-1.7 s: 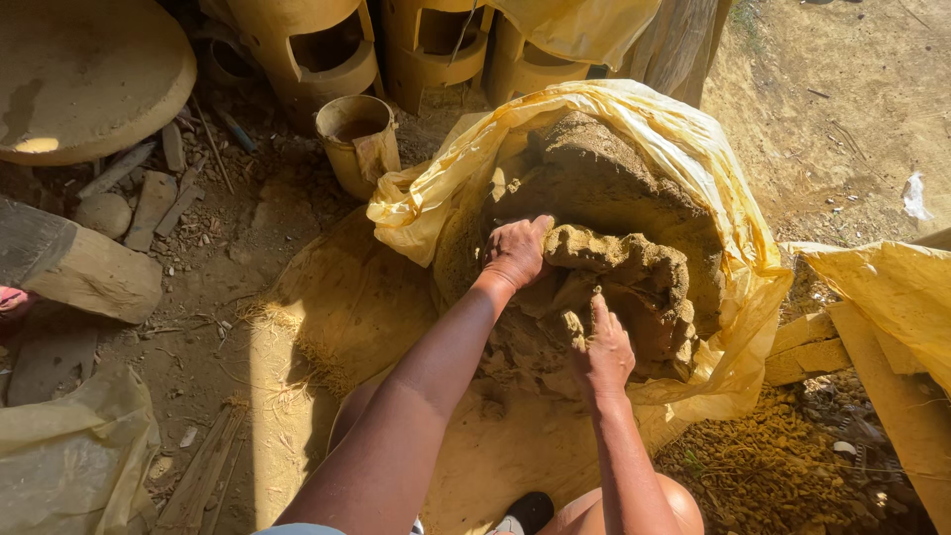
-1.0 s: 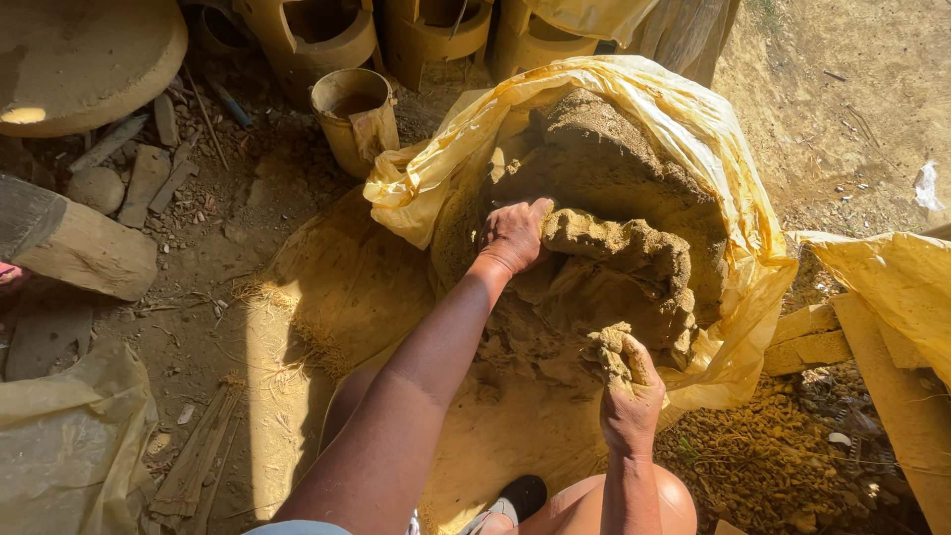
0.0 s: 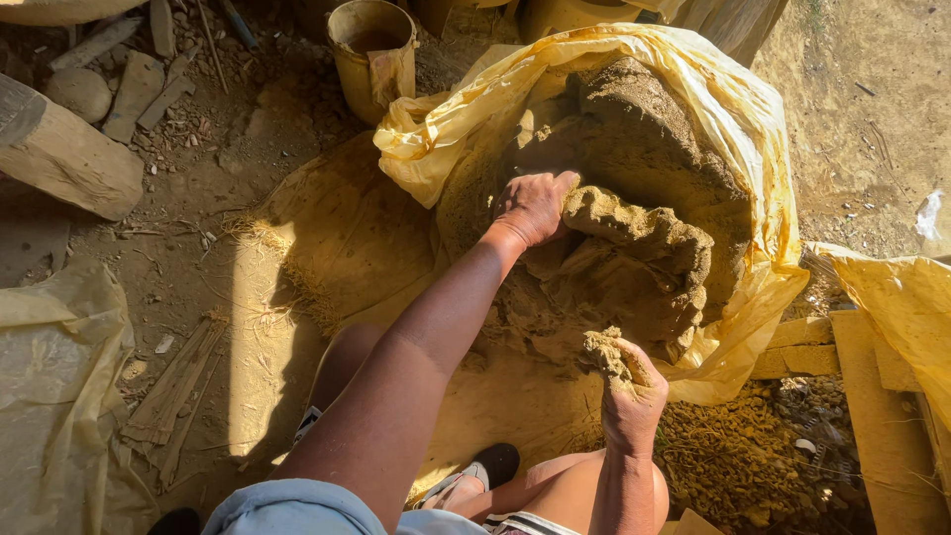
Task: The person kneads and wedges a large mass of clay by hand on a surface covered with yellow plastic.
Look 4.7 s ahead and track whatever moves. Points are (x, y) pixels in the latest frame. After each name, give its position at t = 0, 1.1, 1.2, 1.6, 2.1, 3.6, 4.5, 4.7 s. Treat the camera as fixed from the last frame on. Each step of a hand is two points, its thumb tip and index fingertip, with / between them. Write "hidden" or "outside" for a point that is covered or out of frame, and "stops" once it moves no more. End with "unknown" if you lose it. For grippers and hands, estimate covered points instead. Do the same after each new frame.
large lump of brown clay: (614, 265) (609, 264) (602, 264) (595, 264) (607, 258) (623, 276) (616, 311) (619, 276)
left hand: (551, 199)/(574, 176) (543, 202)/(565, 181) (547, 193)/(567, 175) (538, 196)/(561, 175) (552, 189)/(569, 173) (557, 319)/(574, 293) (568, 361)/(590, 297) (569, 253)/(623, 231)
right hand: (609, 360)/(611, 339) (596, 326)/(590, 289) (646, 319)/(647, 287) (603, 330)/(667, 312) (684, 291)/(697, 273) (625, 336)/(685, 296) (616, 386)/(675, 338) (621, 308)/(676, 257)

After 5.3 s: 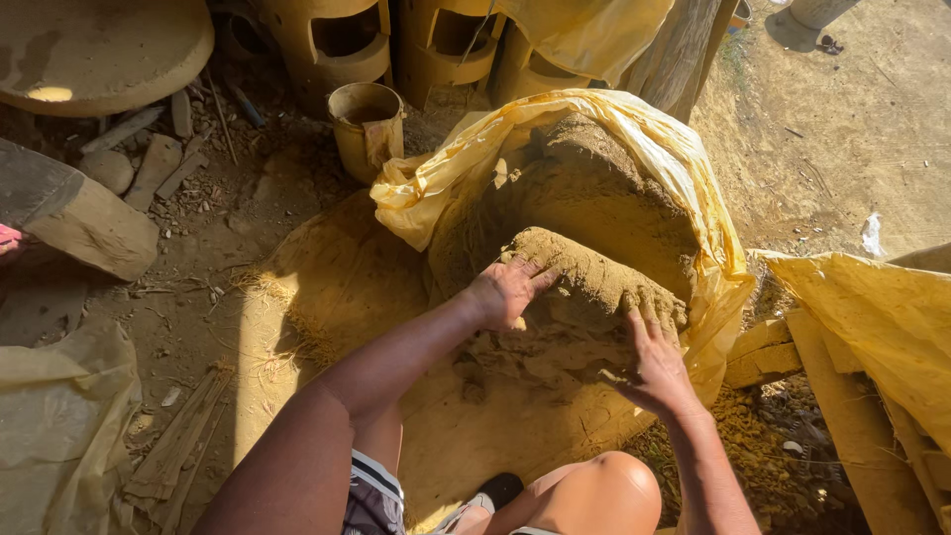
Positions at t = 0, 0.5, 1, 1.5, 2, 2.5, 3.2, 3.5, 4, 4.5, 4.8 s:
large lump of brown clay: (582, 305) (583, 319) (577, 275) (581, 306) (568, 269) (574, 308) (574, 310) (572, 313) (579, 290) (532, 384) (545, 388)
left hand: (510, 334)/(515, 297) (576, 261)/(552, 239) (545, 226)/(553, 221) (506, 356)/(531, 297) (539, 211)/(552, 198) (518, 322)/(538, 285) (494, 367)/(513, 297) (520, 305)/(548, 275) (533, 227)/(554, 221) (503, 358)/(502, 333) (491, 394)/(473, 351)
right hand: (623, 355)/(642, 302) (598, 318)/(628, 283) (588, 274)/(628, 238) (576, 380)/(608, 320) (580, 239)/(607, 207) (561, 343)/(574, 296) (588, 336)/(559, 296) (641, 271)/(635, 278) (617, 314)/(654, 305) (613, 408)/(632, 393) (619, 388)/(625, 342)

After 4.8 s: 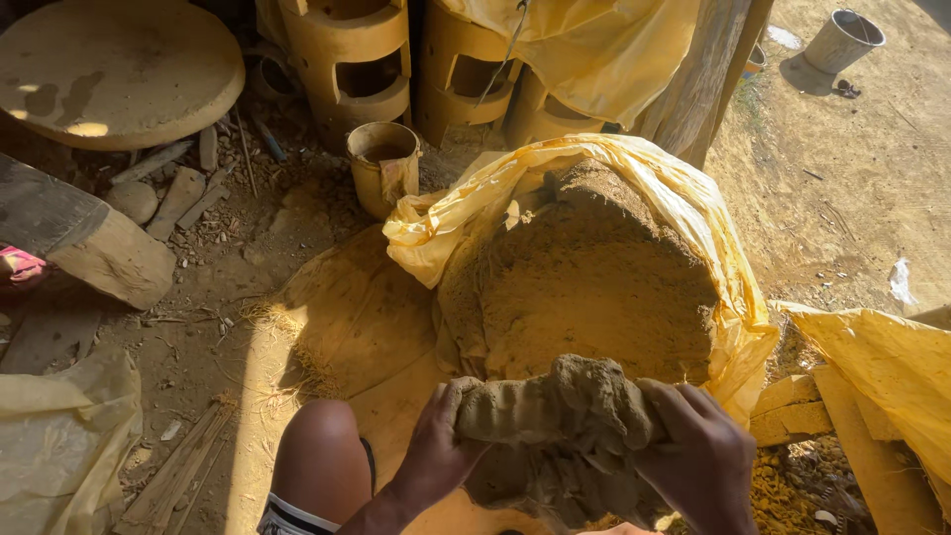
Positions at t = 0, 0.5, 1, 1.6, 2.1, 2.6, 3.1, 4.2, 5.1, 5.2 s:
large lump of brown clay: (553, 428) (583, 327) (609, 301) (604, 324) (589, 332) (591, 328) (580, 303) (571, 296) (577, 309) (578, 312)
left hand: (497, 433)/(479, 386) (548, 274)/(530, 231) (574, 300)/(590, 265) (556, 322)/(580, 287) (574, 301)/(598, 266) (526, 349)/(560, 308) (540, 274)/(571, 256) (537, 252)/(543, 241) (518, 264)/(526, 234) (532, 303)/(524, 248)
right hand: (630, 431)/(637, 382) (609, 318)/(657, 258) (611, 340)/(641, 303) (652, 358)/(656, 306) (625, 327)/(627, 302) (603, 373)/(637, 324) (600, 299)/(617, 262) (567, 270)/(595, 252) (558, 258)/(563, 248) (563, 274)/(562, 248)

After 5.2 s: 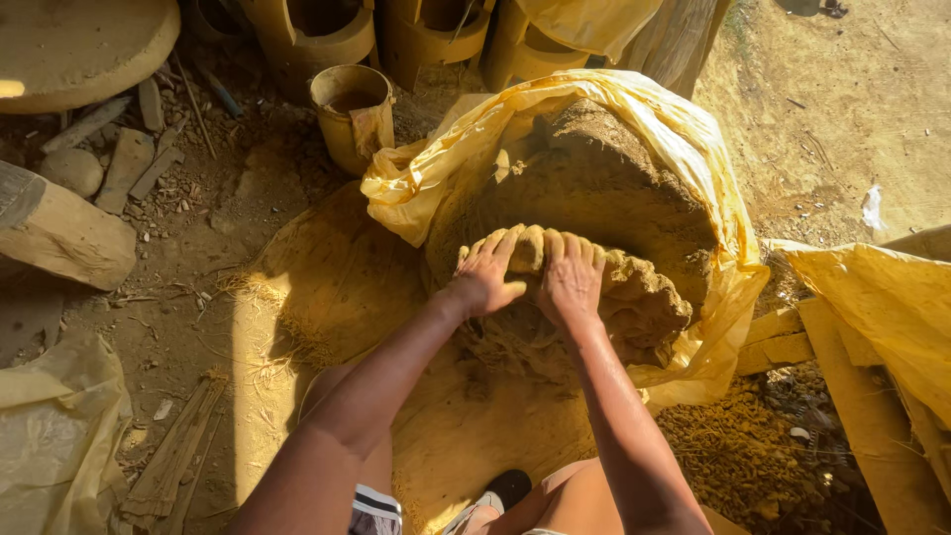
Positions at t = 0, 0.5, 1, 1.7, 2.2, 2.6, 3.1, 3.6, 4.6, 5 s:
large lump of brown clay: (572, 297) (574, 308) (571, 301) (553, 409) (581, 282) (596, 298) (613, 251) (591, 291) (599, 312) (597, 302)
left hand: (522, 289)/(512, 229) (497, 279)/(526, 238) (497, 259)/(521, 233) (493, 409)/(466, 359) (552, 243)/(519, 190) (574, 353)/(598, 279) (596, 191)/(612, 185) (565, 329)/(571, 267) (563, 292)/(582, 276) (556, 304)/(562, 287)
right hand: (556, 257)/(554, 228) (623, 275)/(666, 226) (613, 328)/(656, 309) (627, 422)/(646, 381) (589, 310)/(607, 248) (595, 349)/(643, 298) (647, 251)/(688, 230) (591, 349)/(640, 293) (590, 385)/(638, 309) (588, 382)/(637, 307)

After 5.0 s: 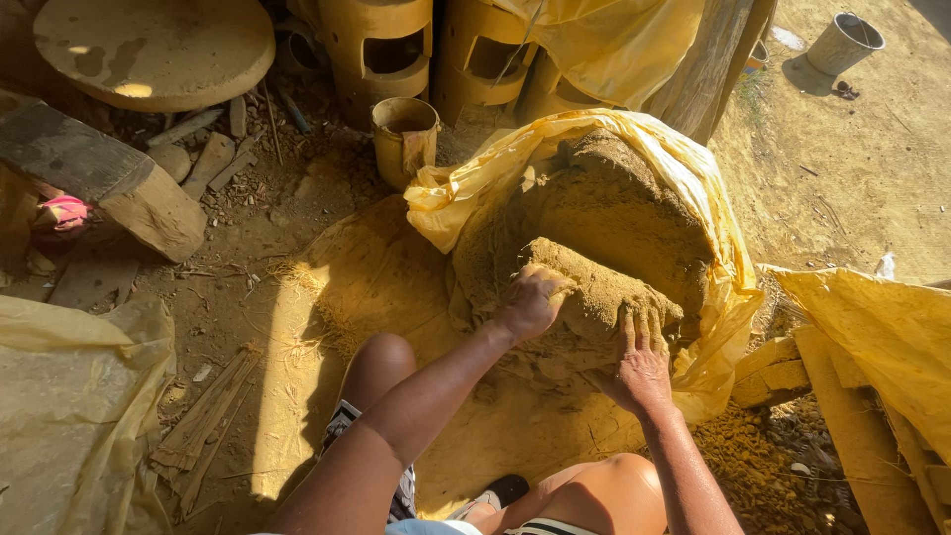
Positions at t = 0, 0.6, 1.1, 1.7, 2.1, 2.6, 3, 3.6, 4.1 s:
left hand: (558, 301)/(565, 286) (555, 297)/(561, 280) (561, 265)/(566, 262) (577, 290)/(572, 274) (594, 337)/(603, 329) (595, 338)/(608, 329) (609, 341)/(609, 323) (606, 331)/(612, 330) (598, 346)/(610, 275)
right hand: (583, 375)/(629, 307) (585, 371)/(631, 309) (586, 365)/(630, 302) (579, 361)/(630, 306) (578, 362)/(630, 306) (584, 361)/(627, 304) (578, 362)/(624, 309) (585, 355)/(622, 306) (600, 364)/(628, 308)

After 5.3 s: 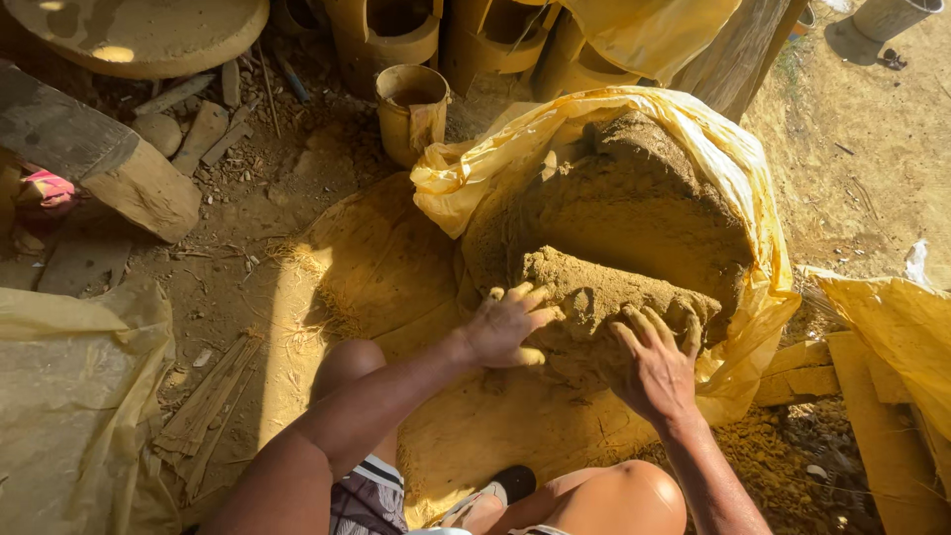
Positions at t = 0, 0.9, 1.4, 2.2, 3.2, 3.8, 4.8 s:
large lump of brown clay: (609, 308) (588, 295) (612, 288) (607, 290) (593, 297) (612, 301) (610, 306)
left hand: (532, 362)/(548, 313) (560, 295)/(544, 242) (576, 246)/(551, 209) (559, 244)/(537, 206) (540, 254)/(524, 221) (520, 300)/(536, 260) (532, 284)/(519, 244)
right hand: (595, 375)/(615, 320) (608, 290)/(609, 254) (589, 292)/(597, 283) (642, 313)/(624, 310) (766, 368)/(778, 340) (588, 288)/(576, 246) (579, 248)/(561, 234)

